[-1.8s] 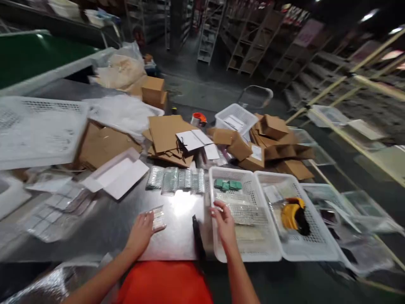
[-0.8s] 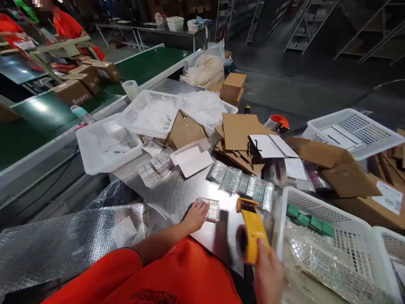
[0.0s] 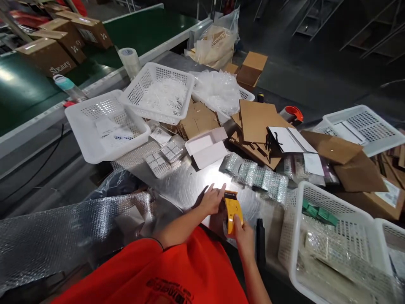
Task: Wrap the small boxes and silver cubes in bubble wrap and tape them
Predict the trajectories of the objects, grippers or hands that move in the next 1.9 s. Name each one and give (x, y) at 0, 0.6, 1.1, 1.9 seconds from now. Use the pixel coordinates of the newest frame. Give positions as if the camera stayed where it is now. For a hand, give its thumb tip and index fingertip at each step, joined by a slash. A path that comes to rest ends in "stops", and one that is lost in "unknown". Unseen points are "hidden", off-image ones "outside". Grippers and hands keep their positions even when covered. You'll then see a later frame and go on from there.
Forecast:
yellow tape dispenser: (233, 214) (230, 236) (229, 234) (238, 200)
bubble-wrapped pack of silver cubes: (226, 202) (227, 202) (228, 202) (218, 187)
left hand: (217, 205)/(226, 184) (218, 211)/(228, 192) (217, 208)/(231, 192) (225, 180)/(220, 182)
right hand: (234, 213)/(231, 222) (233, 242)/(225, 242) (230, 245)/(221, 241) (239, 204)/(231, 208)

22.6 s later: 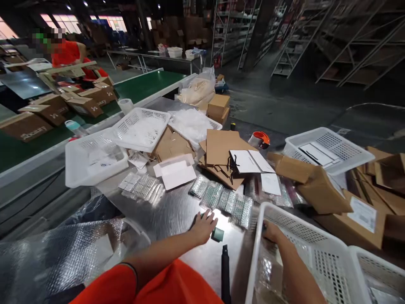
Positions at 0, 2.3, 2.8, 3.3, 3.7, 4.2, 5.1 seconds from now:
small green box: hidden hidden (225, 231) (219, 242) (169, 222) (173, 221) (174, 222)
row of small green boxes: (217, 234) (206, 220) stops

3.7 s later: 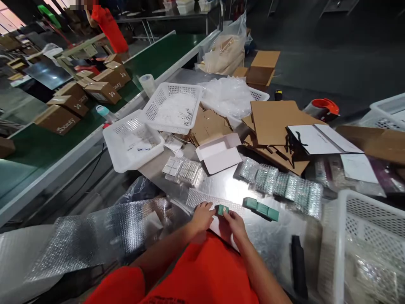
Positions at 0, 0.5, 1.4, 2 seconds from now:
left hand: (212, 218)/(217, 211) (213, 210)/(216, 208) (219, 212)/(226, 206) (216, 209)/(222, 207)
right hand: (222, 209)/(224, 213) (223, 207)/(226, 209) (242, 215)/(241, 217) (222, 206)/(220, 210)

